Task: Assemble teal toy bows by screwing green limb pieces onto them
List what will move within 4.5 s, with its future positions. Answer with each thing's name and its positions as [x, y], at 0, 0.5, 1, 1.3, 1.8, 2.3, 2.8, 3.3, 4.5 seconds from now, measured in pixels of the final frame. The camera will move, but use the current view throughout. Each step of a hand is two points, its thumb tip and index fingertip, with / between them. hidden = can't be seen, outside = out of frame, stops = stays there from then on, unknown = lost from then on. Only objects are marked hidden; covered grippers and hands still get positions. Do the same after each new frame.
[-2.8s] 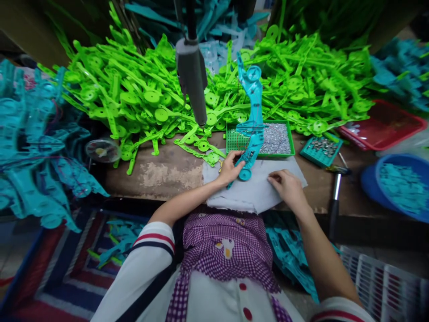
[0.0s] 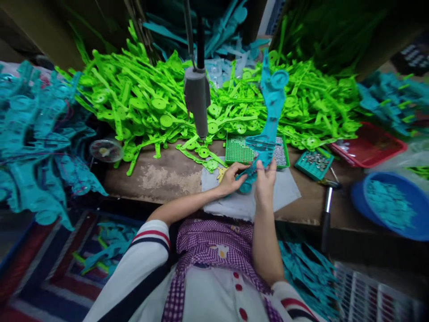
teal toy bow body: [266, 141] [248, 197] [237, 189] [232, 195] [236, 179] [234, 180] [234, 180] [234, 180] [226, 181]
thin dark red bowstring: hidden hidden [306, 213] [294, 171] [287, 182] [278, 196] [266, 216] [266, 216] [242, 142]
left hand: [248, 174]/[249, 167] [221, 216]/[220, 205] [204, 194]/[208, 186] [202, 186]/[204, 181] [211, 173]/[214, 170] [231, 198]/[235, 197] [226, 223]/[235, 221] [220, 231]/[227, 226] [223, 180]/[224, 179]
right hand: [260, 163]/[267, 152] [270, 208]/[263, 195] [298, 169]/[280, 168] [298, 169]/[296, 166] [309, 202]/[329, 184] [215, 218]/[222, 173] [213, 227]/[207, 216] [237, 234]/[239, 240] [250, 142]/[247, 153]

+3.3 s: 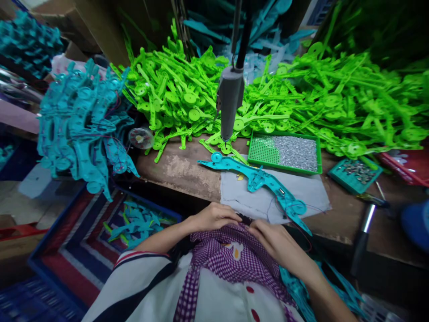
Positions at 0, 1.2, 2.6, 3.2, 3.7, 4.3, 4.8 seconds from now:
teal toy bow body: [256, 178] [249, 178] [248, 180] [250, 182] [251, 181] [249, 181] [247, 180]
thin dark red bowstring: [271, 208] [277, 136] [301, 202] [305, 201] [309, 207] [305, 205] [305, 199]
left hand: [237, 226]/[244, 223] [245, 176]/[245, 177] [246, 180]/[243, 168] [246, 180]/[243, 174] [242, 177]/[246, 177] [247, 182]/[246, 178] [246, 185]/[246, 180]
right hand: [255, 232]/[256, 239] [286, 137]/[279, 149] [260, 185]/[263, 183] [258, 186]/[259, 186] [259, 185]/[260, 183] [259, 184]/[260, 182] [256, 181]/[256, 178]

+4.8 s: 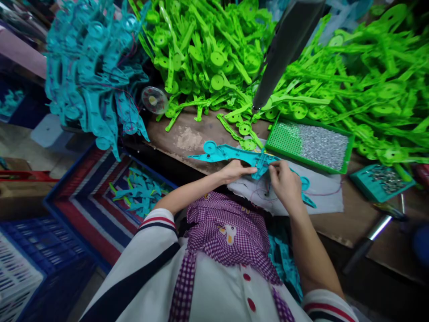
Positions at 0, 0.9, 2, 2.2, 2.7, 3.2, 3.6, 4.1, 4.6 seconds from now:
thin dark red bowstring: [319, 194] [317, 191] [319, 190] [320, 192] [320, 195] [322, 193] [321, 196] [318, 194] [286, 182]
right hand: [270, 168]/[270, 165] [270, 161]/[269, 162] [270, 164]/[267, 161] [271, 167]/[264, 167] [267, 169]/[263, 171] [273, 171]/[273, 163] [267, 173]/[263, 171] [265, 177]/[260, 174] [267, 173]/[265, 173]

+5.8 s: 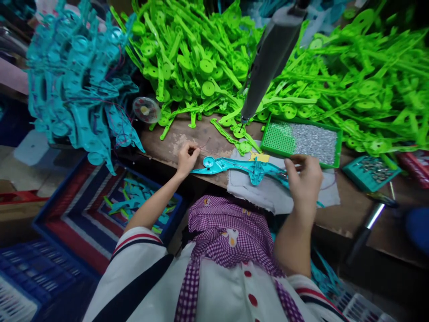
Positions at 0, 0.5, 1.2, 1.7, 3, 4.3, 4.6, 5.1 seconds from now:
teal toy bow body: [255, 171] [255, 171] [264, 177] [264, 177] [260, 179] [260, 178] [253, 177] [261, 178]
green bow limb piece: [229, 138] [229, 138] [229, 138] [229, 138] [227, 141] [201, 149] [200, 147] [204, 142]
thin dark red bowstring: [245, 162] [231, 157] [235, 181] [238, 162] [221, 187] [222, 189] [220, 145] [203, 155]
left hand: [198, 149]/[196, 151] [186, 142]/[183, 145] [188, 182]/[188, 186] [197, 133]/[197, 138] [211, 188]/[212, 190] [210, 186]/[211, 186] [205, 171]/[204, 168] [196, 141]/[194, 141]
right hand: [286, 161]/[288, 160] [266, 153]/[267, 156] [278, 162]/[278, 166] [274, 163]/[275, 167] [234, 156]/[230, 145] [215, 169]/[211, 159] [241, 130]/[235, 123] [278, 183]/[274, 178]

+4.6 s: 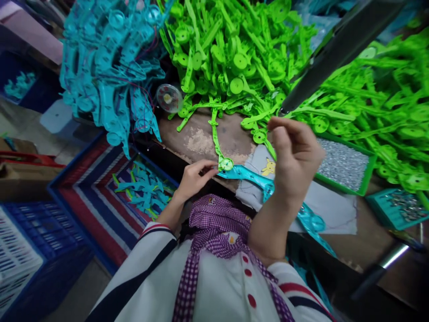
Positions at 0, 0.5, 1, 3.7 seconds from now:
teal toy bow body: [269, 190] [275, 190] [275, 178] [280, 175]
green bow limb piece: [218, 147] [229, 146] stops
thin dark red bowstring: [241, 150] [217, 155] [211, 151] [372, 207]
left hand: [219, 172]/[218, 169] [213, 139]/[211, 139] [212, 136]/[208, 136] [368, 201]/[348, 197]
right hand: [272, 139]/[266, 130] [293, 200]/[290, 193] [277, 188]/[269, 183] outside

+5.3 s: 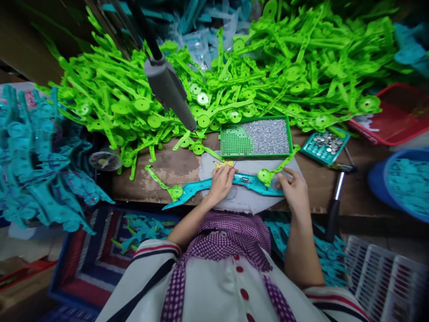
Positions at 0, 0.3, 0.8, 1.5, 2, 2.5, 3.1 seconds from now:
green bow limb piece: [280, 167] [281, 168] [284, 167] [287, 169] [289, 171] [288, 168] [285, 170]
thin dark red bowstring: [244, 163] [244, 164] [243, 165] [246, 166] [249, 169] stops
left hand: [233, 169]/[236, 173] [235, 170]/[238, 175] [235, 170]/[237, 175] [237, 173]/[239, 176] [240, 175]/[241, 178] stops
right hand: [278, 175]/[282, 169] [279, 178]/[288, 168] [270, 188]/[267, 174] [275, 187]/[272, 178] [278, 189]/[273, 179] [279, 189]/[272, 181] [276, 192]/[268, 183]

